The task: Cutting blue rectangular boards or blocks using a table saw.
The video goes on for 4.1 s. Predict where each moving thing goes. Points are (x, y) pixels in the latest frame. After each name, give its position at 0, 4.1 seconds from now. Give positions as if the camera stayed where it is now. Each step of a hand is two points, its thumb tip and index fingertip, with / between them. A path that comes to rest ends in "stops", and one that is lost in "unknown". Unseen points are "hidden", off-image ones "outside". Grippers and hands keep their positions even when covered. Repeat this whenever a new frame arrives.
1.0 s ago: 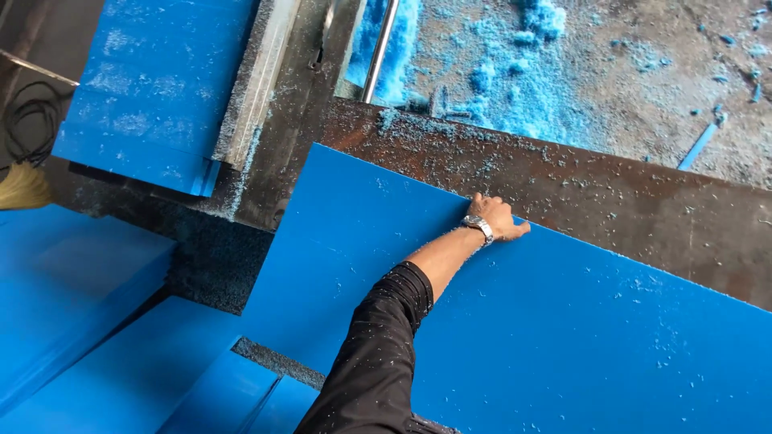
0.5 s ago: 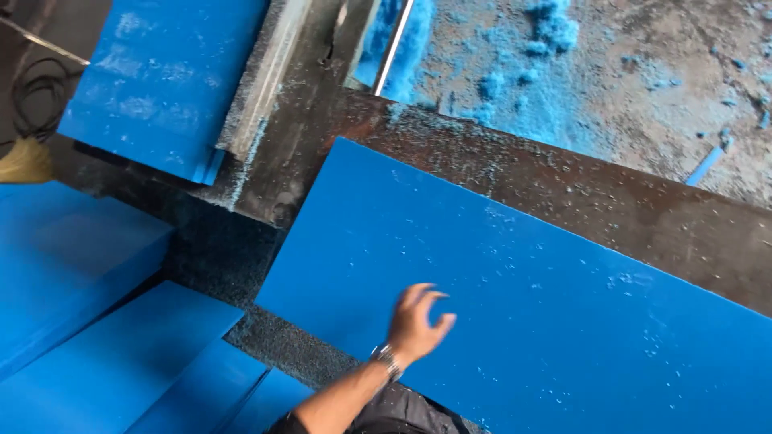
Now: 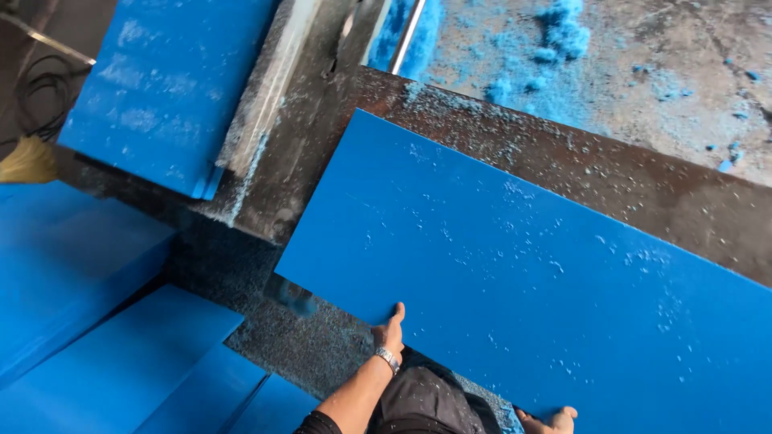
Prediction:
large blue rectangular board: (567, 316) (680, 268)
rusty metal sliding saw table: (591, 187) (726, 148)
left hand: (401, 304)/(396, 314) outside

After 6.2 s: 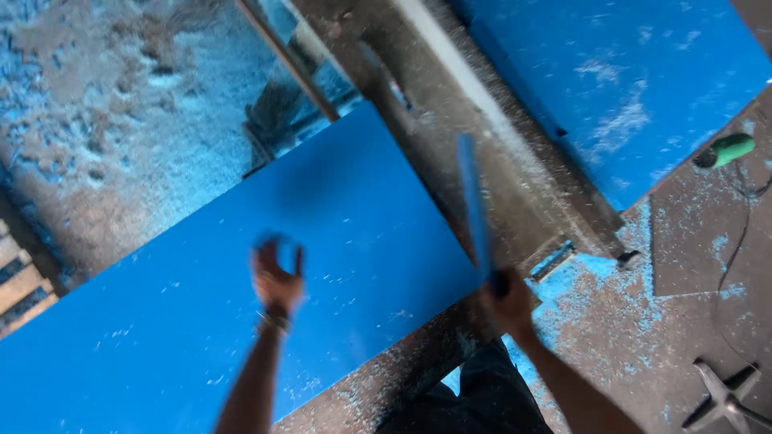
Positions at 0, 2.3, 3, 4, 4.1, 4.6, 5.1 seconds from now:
narrow blue push stick: (475, 211) (723, 369) outside outside outside outside outside
green cordless blower: (726, 151) (700, 335) (592, 328) (505, 244) (502, 269) (367, 332) (387, 318)
left hand: (306, 241)/(284, 234) (763, 358)/(709, 325) outside/(525, 397) outside/(431, 414) outside/(431, 419) outside outside
right hand: (479, 286)/(496, 275) (702, 365)/(704, 327) (570, 326)/(580, 346) (487, 237)/(487, 237) (487, 270)/(480, 265) (348, 327)/(354, 325) (360, 322)/(372, 318)

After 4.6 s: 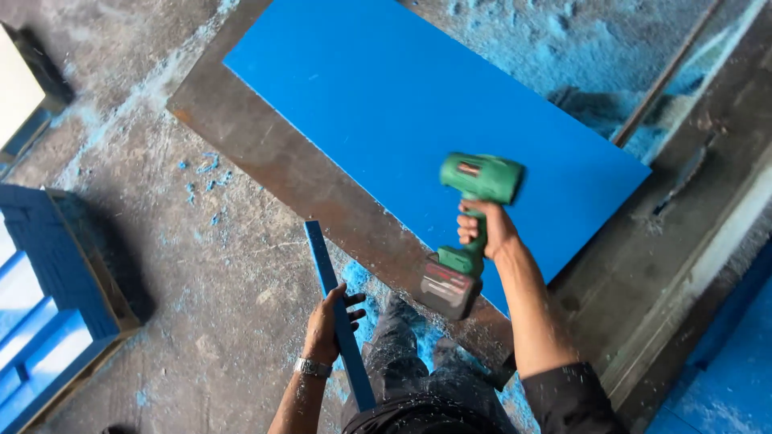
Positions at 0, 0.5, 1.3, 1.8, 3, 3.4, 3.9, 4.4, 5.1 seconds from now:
narrow blue push stick: (339, 316) (337, 224) (459, 165) stops
green cordless blower: (470, 217) (487, 239) outside outside outside outside outside stops
left hand: (339, 288)/(352, 291) (345, 209)/(346, 218) (519, 348)/(523, 329) outside outside outside outside outside (324, 312)/(324, 311)
right hand: (468, 202)/(470, 207) (471, 212)/(474, 222) outside outside outside outside outside outside (462, 413)/(454, 418)

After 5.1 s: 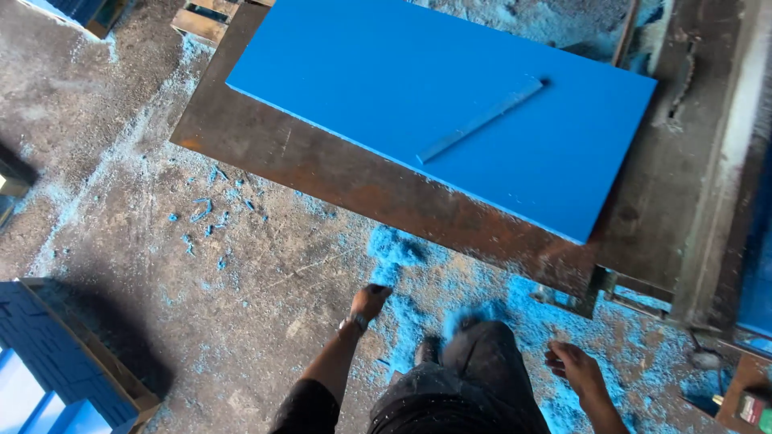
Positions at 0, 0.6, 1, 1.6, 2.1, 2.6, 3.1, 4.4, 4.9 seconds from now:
large blue rectangular board: (440, 102) (445, 113) (445, 115) (431, 103) (415, 129) (429, 130) (442, 134) (453, 131) (453, 131)
left hand: (388, 292)/(385, 293) (331, 114)/(325, 119) (307, 45)/(293, 33) (292, 40)/(259, 38) (289, 88)/(260, 82) (297, 81)/(288, 70) (301, 87)/(275, 81) (335, 117)/(318, 99) (465, 226)/(463, 197)
right hand: (556, 342)/(548, 353) (530, 226)/(531, 258) unknown

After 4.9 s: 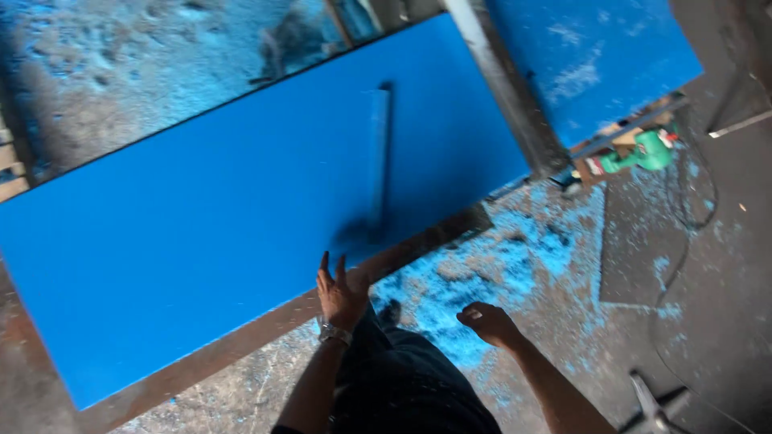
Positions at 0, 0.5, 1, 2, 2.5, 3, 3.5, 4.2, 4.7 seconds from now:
large blue rectangular board: (265, 211) (265, 211) (290, 185) (300, 170) (283, 205) (293, 172) stops
left hand: (368, 273)/(343, 252) (407, 215)/(391, 200) (358, 228)/(334, 222) (101, 320)/(50, 344) (101, 324)/(51, 351) (208, 222)/(161, 238) (541, 181)/(527, 166) (664, 104)/(668, 73) (675, 86)/(681, 42)
right hand: (455, 314)/(461, 311) (484, 242)/(478, 247) (481, 192)/(477, 213) (467, 193)/(477, 205) (444, 245)/(451, 224) (459, 224)/(462, 236) (531, 275)/(528, 281) (658, 198)/(643, 207) (657, 88)/(646, 98)

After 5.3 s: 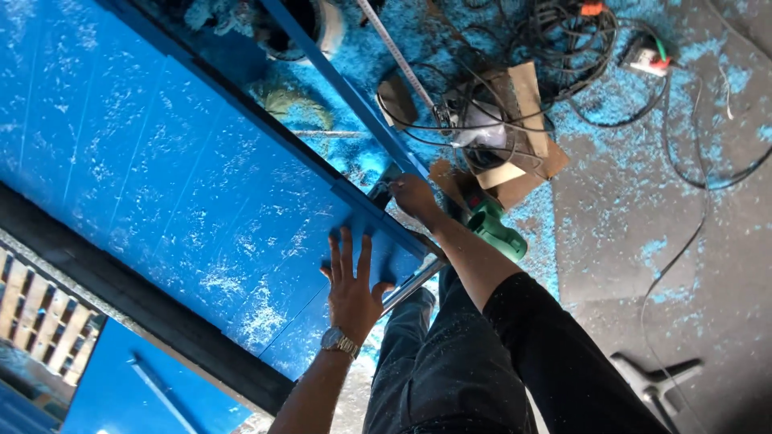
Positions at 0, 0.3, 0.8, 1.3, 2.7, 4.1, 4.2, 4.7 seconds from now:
large blue rectangular board: (139, 398) (139, 398) (139, 398) (139, 398) (139, 398) (152, 391) stops
narrow blue push stick: (166, 400) (166, 400) (166, 400) (166, 400) (224, 418) (302, 422) (300, 422) (304, 417)
left hand: (391, 283)/(367, 238) (396, 278)/(372, 233) (364, 358)/(337, 332) outside outside (232, 403)/(193, 383) (230, 403)/(191, 383) (239, 394)/(194, 379)
right hand: (389, 188)/(393, 190) (398, 184)/(402, 186) (442, 204)/(438, 202) outside/(255, 431) outside outside outside outside

